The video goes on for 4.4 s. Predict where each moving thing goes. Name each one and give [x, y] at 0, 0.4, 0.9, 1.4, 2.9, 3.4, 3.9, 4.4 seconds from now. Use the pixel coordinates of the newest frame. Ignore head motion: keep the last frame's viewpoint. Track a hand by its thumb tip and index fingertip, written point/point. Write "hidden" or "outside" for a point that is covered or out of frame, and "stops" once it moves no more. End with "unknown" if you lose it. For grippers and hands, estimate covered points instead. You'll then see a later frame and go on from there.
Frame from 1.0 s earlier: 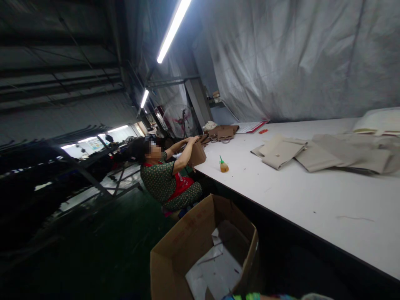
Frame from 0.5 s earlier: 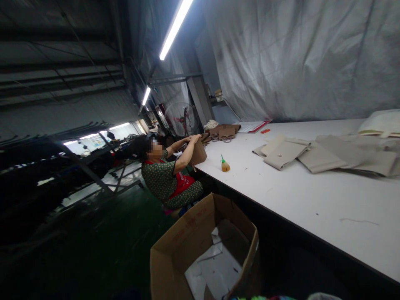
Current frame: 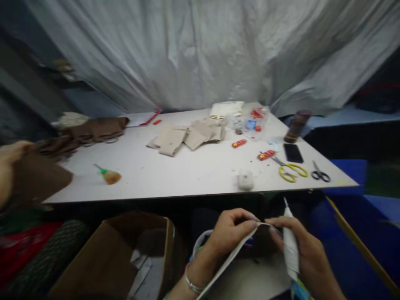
beige handbag: [250, 271] [254, 262] [255, 262] [258, 262] [262, 262] hidden hidden hidden
white wrapped pointed tool: [291, 246] [293, 246] [289, 245] [291, 248] [304, 256] [320, 249] [337, 241] [315, 233]
left hand: [265, 225]/[264, 225] [263, 220]/[263, 222] [262, 219]/[262, 223] [264, 221]/[264, 227] [259, 214]/[262, 222] [243, 203]/[247, 208] [253, 213]/[254, 219] [253, 213]/[245, 228]
right hand: [278, 233]/[276, 227] [276, 231]/[275, 225] [271, 233]/[271, 226] [275, 232]/[273, 231] [281, 234]/[281, 234] unknown

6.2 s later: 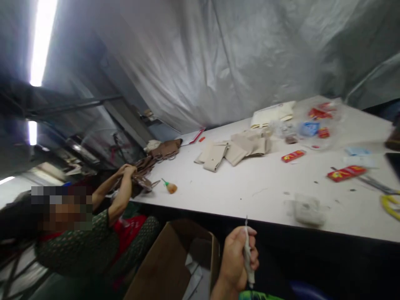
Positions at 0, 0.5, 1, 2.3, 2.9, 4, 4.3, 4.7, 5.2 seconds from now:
white wrapped pointed tool: [248, 257] [244, 260] [246, 256] [271, 266] [273, 266] [277, 263] [277, 264] [277, 283] [279, 262]
small black-handled scissors: hidden hidden [311, 252] [292, 260] [294, 263] [311, 256] [314, 253] [308, 252] [303, 263]
left hand: [245, 229]/[251, 233] [241, 230]/[247, 239] [250, 248]/[251, 261] [274, 264]/[278, 270] [275, 264]/[280, 273] [282, 260]/[286, 270] [283, 260]/[285, 273] [286, 260]/[283, 270] [283, 258]/[287, 271]

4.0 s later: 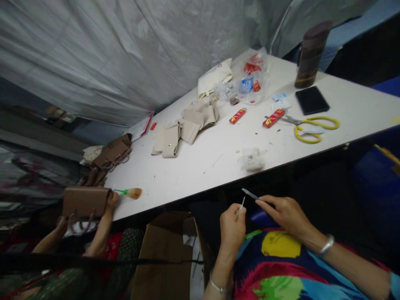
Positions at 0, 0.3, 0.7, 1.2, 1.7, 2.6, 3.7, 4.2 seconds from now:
white wrapped pointed tool: [239, 212] [238, 213] [240, 227] [241, 210] [240, 210] [243, 231] [244, 232] [245, 234]
small black-handled scissors: [256, 197] [259, 194] [255, 197] [251, 207] [250, 206] [251, 208] [257, 196] [252, 208]
left hand: [242, 208]/[246, 213] [242, 208]/[245, 216] [244, 207]/[244, 214] [243, 206]/[247, 213] [241, 208]/[246, 214] [245, 206]/[245, 212] [244, 207]/[244, 211] [249, 211]/[251, 216]
right hand: [258, 201]/[254, 202] [258, 196]/[257, 200] [258, 201]/[255, 202] [256, 211]/[251, 211] [254, 210]/[251, 210] [254, 211]/[251, 211] [260, 200]/[258, 200] [256, 212]/[252, 212]

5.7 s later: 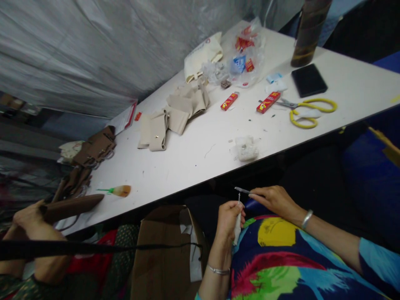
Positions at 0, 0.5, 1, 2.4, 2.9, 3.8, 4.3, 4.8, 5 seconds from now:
white wrapped pointed tool: [238, 223] [240, 229] [234, 223] [237, 216] [239, 223] [237, 218] [241, 223] [232, 213] [232, 216]
small black-handled scissors: [249, 193] [254, 185] [250, 189] [251, 190] [252, 184] [247, 188] [248, 192] [252, 185] [247, 190]
left hand: [244, 204]/[244, 208] [245, 206]/[245, 209] [239, 203]/[239, 204] [242, 199]/[241, 199] [242, 203]/[243, 203] [237, 200]/[237, 198] [240, 200]/[238, 200] [235, 196]/[235, 197] [237, 197]/[235, 199]

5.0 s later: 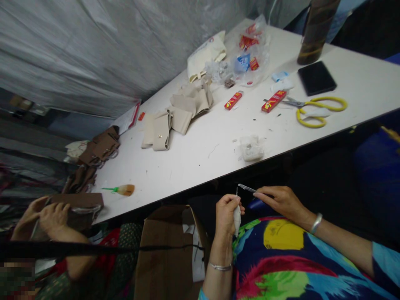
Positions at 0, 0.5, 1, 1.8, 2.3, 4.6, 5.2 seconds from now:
white wrapped pointed tool: [237, 217] [239, 223] [236, 222] [236, 210] [236, 203] hidden [228, 227]
small black-handled scissors: [252, 191] [259, 185] [256, 192] [252, 187] [250, 184] hidden [225, 197]
crumpled gray-brown rag: [229, 83] [229, 83] [229, 83] [229, 83] [229, 83] [209, 94] [246, 192]

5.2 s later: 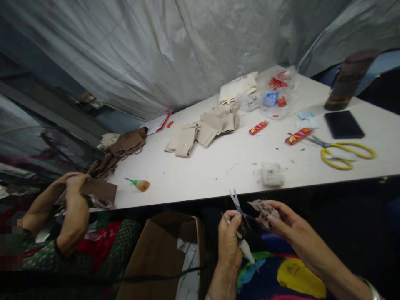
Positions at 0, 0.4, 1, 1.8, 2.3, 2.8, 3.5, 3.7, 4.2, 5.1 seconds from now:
white wrapped pointed tool: [242, 244] [254, 248] [227, 176] [231, 182] stops
small black-handled scissors: [241, 213] [254, 219] [264, 211] [257, 207] [255, 218] [259, 223] [261, 221] [260, 221] [263, 220] [266, 228]
crumpled gray-brown rag: [265, 213] [270, 223] [284, 212] [275, 217] [278, 225] [275, 211] [276, 215] [275, 214] [271, 217] [277, 219]
left hand: [241, 214]/[239, 218] [254, 216]/[248, 215] [231, 181]/[234, 177] [260, 206]/[261, 206] [259, 216]/[260, 217] [261, 221]/[264, 226] [262, 218]/[266, 226] [261, 218]/[265, 227] [264, 220]/[270, 226] [264, 226]/[269, 234]
right hand: [267, 213]/[261, 203] [263, 226]/[258, 212] [273, 218]/[270, 206] [276, 223]/[268, 212] [278, 227]/[271, 216] [272, 215]/[266, 203] [274, 219]/[266, 203] [276, 219]/[267, 203] [274, 216]/[266, 203] [272, 215]/[271, 216]

